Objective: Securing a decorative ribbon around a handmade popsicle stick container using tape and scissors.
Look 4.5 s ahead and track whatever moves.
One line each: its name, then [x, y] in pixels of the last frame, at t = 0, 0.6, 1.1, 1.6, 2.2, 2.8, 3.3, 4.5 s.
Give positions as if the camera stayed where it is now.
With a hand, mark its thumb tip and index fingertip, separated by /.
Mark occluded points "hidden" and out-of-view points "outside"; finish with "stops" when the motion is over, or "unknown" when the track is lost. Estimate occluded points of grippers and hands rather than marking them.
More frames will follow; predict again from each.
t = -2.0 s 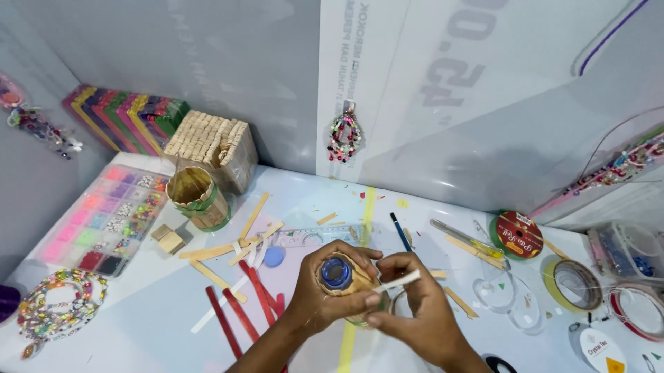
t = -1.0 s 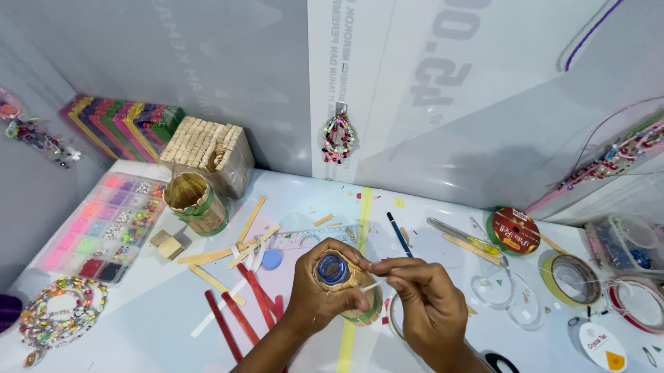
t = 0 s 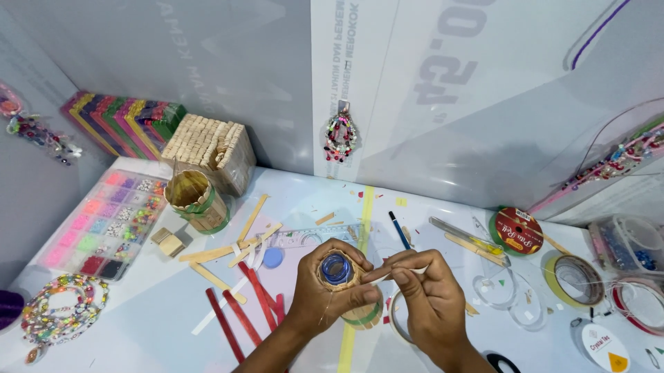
popsicle-stick covered bottle with blue neck: [349, 288] [345, 289] [344, 297] [348, 303] [348, 312] [354, 315] [354, 318] [353, 322]
white tape strip: [384, 278] [378, 286] [379, 294] [369, 301] [369, 308] [374, 309] [380, 312] [387, 308]
left hand: [379, 292]/[361, 264] [376, 286]/[365, 271] [376, 307]/[369, 289] [373, 317]/[366, 289] [368, 331]/[358, 285] [372, 336]/[369, 297] [377, 342]/[373, 304] [376, 344]/[371, 303]
right hand: [399, 270]/[394, 272] [404, 289]/[401, 285] [397, 285]/[393, 285] [379, 290]/[382, 282] [371, 303]/[380, 296] [373, 305]/[380, 292] [378, 312]/[386, 291] [347, 361]/[355, 277]

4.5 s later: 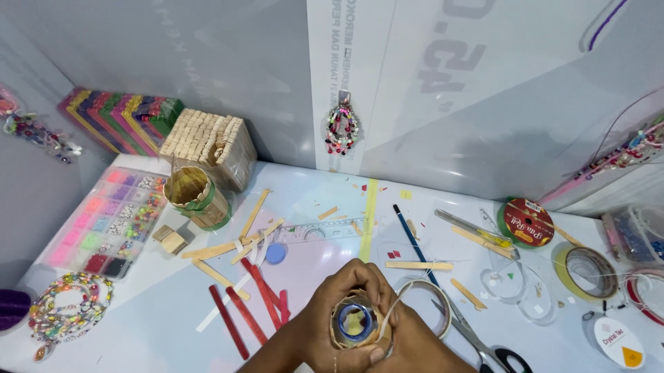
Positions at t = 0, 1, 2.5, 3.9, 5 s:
popsicle-stick covered bottle with blue neck: [356, 323] [348, 302] [350, 322] [347, 321] [329, 320]
white tape strip: [390, 311] [381, 288] [367, 315] [374, 325] [317, 283]
left hand: [379, 349]/[374, 305] [367, 299]/[365, 287] [346, 323]/[350, 305] [352, 321]/[357, 303] [297, 290]/[310, 272]
right hand: [351, 362]/[359, 275] [344, 311]/[356, 273] [381, 298]/[385, 274] [369, 321]/[358, 305] [445, 286]/[436, 278]

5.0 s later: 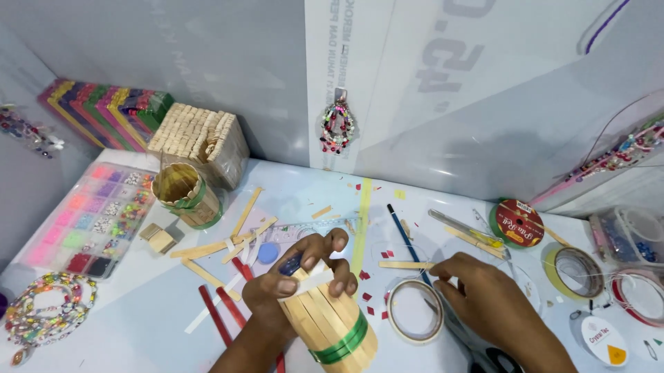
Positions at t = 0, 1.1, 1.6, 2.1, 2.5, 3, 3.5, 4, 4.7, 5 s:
popsicle-stick covered bottle with blue neck: [327, 319] [321, 316] [318, 319] [324, 318] [328, 322] [334, 320] [342, 316] stops
white tape strip: [314, 281] [310, 278] [307, 290] [320, 284] [332, 296] [338, 289] [350, 290] [356, 285] [360, 286] [362, 286]
yellow utility knife: [468, 230] [442, 237] [417, 259] [388, 290] [366, 292] [379, 287] [399, 303] stops
left hand: [294, 288]/[307, 270] [286, 284]/[304, 268] [284, 293]/[303, 276] [295, 288]/[313, 272] [306, 295]/[323, 279] [313, 295]/[326, 275] [324, 294]/[334, 277] [332, 293]/[341, 276] [339, 295]/[343, 278] [341, 296]/[345, 278]
right hand: [440, 283]/[431, 276] [451, 242]/[435, 227] [438, 282]/[425, 247] [424, 306]/[408, 277] [409, 302]/[394, 281] [411, 305]/[398, 275] [405, 311]/[396, 293] [412, 313]/[400, 288] [417, 318]/[403, 295] [417, 319]/[405, 295]

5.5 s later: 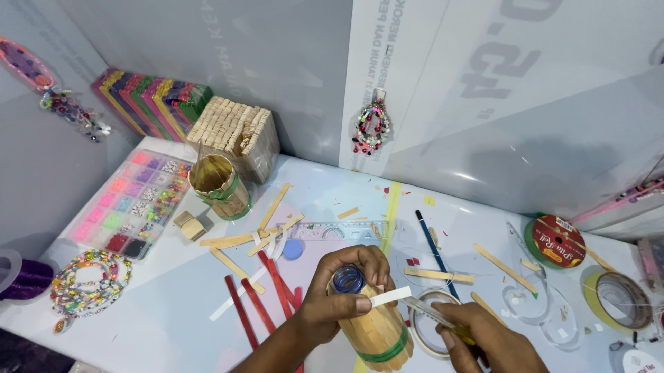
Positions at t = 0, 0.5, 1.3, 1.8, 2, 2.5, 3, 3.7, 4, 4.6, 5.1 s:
white tape strip: [390, 296] [389, 300] [395, 307] [385, 323] [397, 317] [397, 311] [394, 299] [390, 295] [392, 295] [398, 302] [397, 301]
yellow utility knife: [441, 319] [462, 266] [469, 262] stops
left hand: [367, 305]/[371, 286] [365, 309]/[371, 291] [374, 315]/[379, 298] [374, 320]/[382, 302] [373, 320]/[381, 302] [375, 316]/[381, 298] [369, 307]/[377, 290] [371, 308]/[379, 291] stops
right hand: [447, 335]/[435, 305] [464, 283]/[463, 262] [451, 276]/[447, 272] [385, 318]/[385, 299] [389, 312]/[384, 298] [403, 286]/[398, 288] [411, 289]/[400, 281] [399, 287]/[399, 275] [396, 285]/[403, 278] [411, 283]/[406, 285] [412, 279]/[401, 277]

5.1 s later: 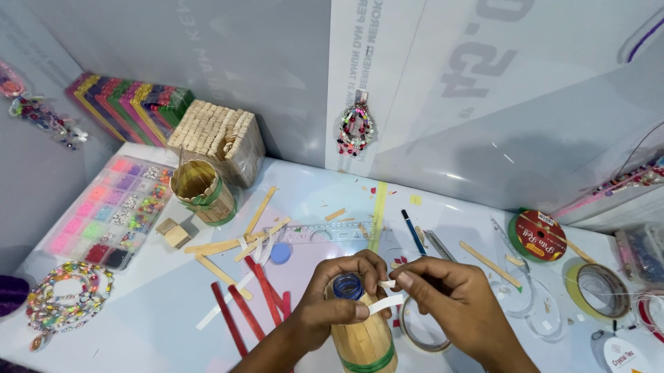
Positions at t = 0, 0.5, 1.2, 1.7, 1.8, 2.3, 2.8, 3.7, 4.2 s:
popsicle-stick covered bottle with blue neck: [362, 331] [364, 332] [362, 331] [363, 331] [362, 329] [364, 331] [371, 319] [350, 299] [350, 297]
white tape strip: [386, 303] [388, 305] [387, 306] [386, 304] [385, 301] [386, 300] [406, 328] [464, 207] [443, 172]
left hand: [365, 311]/[370, 295] [366, 313]/[373, 298] [364, 313]/[372, 298] [364, 311]/[371, 296] [363, 308]/[370, 294] [369, 313]/[378, 294] [386, 359]/[395, 231] [385, 277]/[357, 218] [384, 275]/[356, 218]
right hand: [401, 280]/[390, 278] [400, 282]/[398, 290] [399, 282]/[392, 291] [404, 274]/[394, 285] [413, 268]/[397, 274] [395, 282]/[391, 291] [402, 259]/[398, 263] [512, 201]/[507, 194] [483, 173]/[481, 167]

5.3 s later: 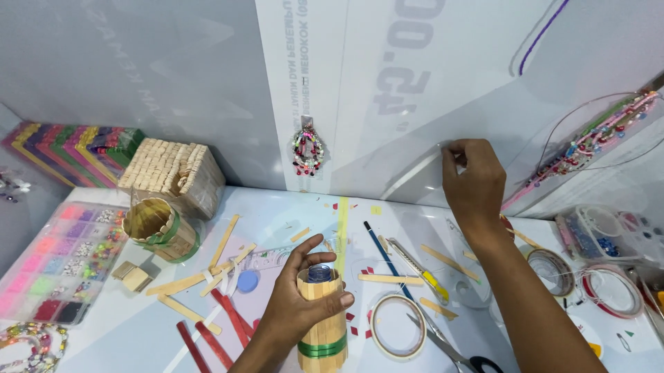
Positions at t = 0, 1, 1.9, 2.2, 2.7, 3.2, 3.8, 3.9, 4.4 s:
popsicle-stick covered bottle with blue neck: [322, 318] [318, 312] [325, 321] [323, 320] [324, 312] [312, 307] [330, 326] stops
yellow tape roll: [549, 273] [549, 273] [612, 250] [548, 269] [430, 300] outside outside stops
left hand: [351, 294]/[323, 239] [344, 287]/[311, 230] [353, 315]/[345, 245] [340, 310]/[354, 272] [355, 306]/[345, 280] [346, 294]/[330, 280] [360, 326]/[344, 300] [360, 328]/[344, 301] [367, 349]/[338, 262]
right hand: [451, 150]/[452, 149] [534, 297]/[540, 296] [634, 253]/[637, 245] [601, 277]/[577, 269] [464, 304]/[454, 305] outside [322, 347]/[318, 296] [318, 342]/[310, 301] [308, 344]/[307, 313]

